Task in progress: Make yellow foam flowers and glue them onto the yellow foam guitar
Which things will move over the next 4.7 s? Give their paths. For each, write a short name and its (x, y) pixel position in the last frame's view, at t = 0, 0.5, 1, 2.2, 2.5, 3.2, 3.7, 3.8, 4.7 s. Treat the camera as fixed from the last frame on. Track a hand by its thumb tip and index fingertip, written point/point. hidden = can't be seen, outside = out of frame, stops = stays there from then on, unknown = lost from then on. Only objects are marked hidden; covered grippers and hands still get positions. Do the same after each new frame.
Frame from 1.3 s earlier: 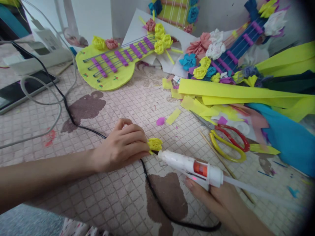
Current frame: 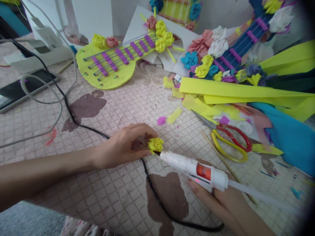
white hot glue gun: (196, 171) (197, 172) hidden (202, 145) (197, 142) (203, 144) (202, 144) (205, 148) (168, 89)
yellow foam flower: (156, 145) (156, 145) (156, 145) (142, 119) (137, 115) (130, 106) (129, 100) (128, 102) (120, 91)
left hand: (150, 150)/(158, 139) (151, 151)/(158, 140) (150, 150)/(158, 139) (138, 125)/(141, 105) (134, 120)/(137, 99) (128, 111)/(128, 89) (127, 107)/(126, 87) (127, 106)/(126, 86) (119, 96)/(110, 74)

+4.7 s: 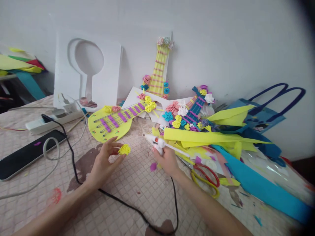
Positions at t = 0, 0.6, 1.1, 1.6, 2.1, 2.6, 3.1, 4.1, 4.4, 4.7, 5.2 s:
white hot glue gun: (157, 143) (150, 140) stops
yellow foam flower: (125, 150) (129, 155) (130, 156) (130, 157) (131, 158) (131, 159) stops
long yellow foam strip: (209, 138) (209, 138) (214, 137) stops
left hand: (124, 155)/(118, 139) (127, 159)/(123, 143) (128, 161)/(125, 147) (128, 162)/(125, 147) (129, 163)/(126, 148) (130, 163)/(127, 148) (130, 164)/(127, 149) (130, 164)/(128, 149) stops
right hand: (154, 149)/(154, 144) (172, 138)/(168, 131) (183, 134)/(181, 133) (170, 135)/(166, 133) (179, 127)/(177, 126) (177, 129)/(175, 128) (167, 134)/(168, 135) (167, 131)/(165, 132) (164, 135)/(162, 136) (171, 138)/(169, 134) (172, 150)/(170, 152)

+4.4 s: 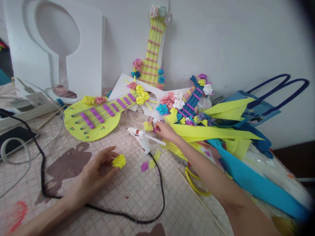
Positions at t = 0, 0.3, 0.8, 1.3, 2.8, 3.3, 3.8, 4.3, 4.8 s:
yellow foam flower: (119, 161) (120, 162) (120, 162) (119, 162) (119, 163) (120, 165) (122, 168) (127, 176) (125, 184)
small purple foam scrap: (156, 129) (156, 129) (156, 129) (156, 130) (146, 171) (144, 178) (145, 177) stops
left hand: (117, 166)/(115, 148) (118, 166)/(116, 148) (118, 166)/(116, 148) (118, 167)/(117, 149) (118, 168)/(117, 150) (118, 170)/(119, 152) (120, 173)/(122, 154) (123, 181)/(126, 159) (122, 190)/(124, 155)
right hand: (157, 130)/(156, 131) (165, 134)/(163, 129) (166, 148)/(164, 150) (157, 136)/(157, 137) (149, 173)/(146, 170) (151, 177)/(149, 174) (151, 179)/(149, 177) (158, 174)/(156, 175) (132, 173)/(123, 177)

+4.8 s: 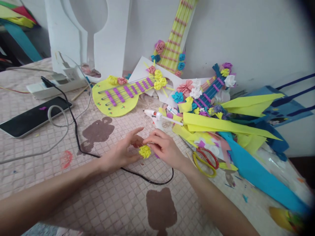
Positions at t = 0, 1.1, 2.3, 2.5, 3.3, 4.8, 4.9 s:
yellow foam flower: (145, 151) (143, 151) (159, 167) (166, 174) (174, 195) (169, 179) (169, 179)
left hand: (142, 156)/(145, 129) (140, 155)/(141, 125) (157, 170)/(157, 138) (163, 178)/(163, 145) (171, 197)/(177, 160) (169, 186)/(167, 154) (169, 187)/(168, 156)
right hand: (150, 144)/(143, 145) (199, 144)/(199, 146) (189, 162)/(188, 158) (174, 180)/(180, 162) (180, 184)/(178, 186) (167, 186)/(172, 167) (167, 186)/(172, 167)

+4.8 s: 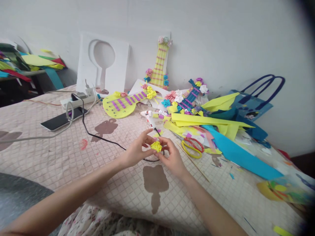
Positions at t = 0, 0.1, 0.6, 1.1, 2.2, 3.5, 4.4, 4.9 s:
white hot glue gun: (150, 117) (150, 117) (150, 117) (150, 117) (150, 116) (171, 131) (176, 134) (175, 136)
yellow foam flower: (157, 147) (156, 147) (157, 148) (155, 149) (123, 115) (120, 109) (125, 130) (126, 133)
yellow foam guitar: (123, 104) (123, 104) (123, 104) (123, 104) (123, 104) (129, 110) (133, 122) (133, 121)
left hand: (156, 151)/(154, 131) (156, 151)/(155, 131) (154, 150)/(152, 131) (155, 154)/(154, 136) (122, 116)/(121, 110) (119, 109)/(116, 108) (121, 129)/(123, 123) (125, 136)/(125, 124)
right hand: (156, 152)/(158, 139) (156, 152)/(158, 139) (157, 153)/(158, 139) (156, 154)/(157, 139) (151, 125)/(154, 120) (170, 139)/(170, 139) (174, 143)/(175, 143) (174, 145)/(175, 146)

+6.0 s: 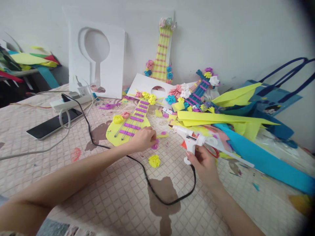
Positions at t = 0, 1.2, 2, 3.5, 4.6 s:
white hot glue gun: (190, 140) (189, 140) (197, 136) (194, 137) (182, 127)
small yellow foam scrap: (162, 136) (157, 140) (158, 130) (152, 126) hidden
left hand: (155, 141)/(154, 141) (150, 137)/(154, 136) (154, 128)/(155, 128) (150, 125)/(152, 125) (155, 134)/(154, 134)
right hand: (188, 152)/(188, 149) (186, 153)/(186, 151) (193, 147)/(194, 151) (191, 148)/(191, 152) (182, 133)/(175, 130)

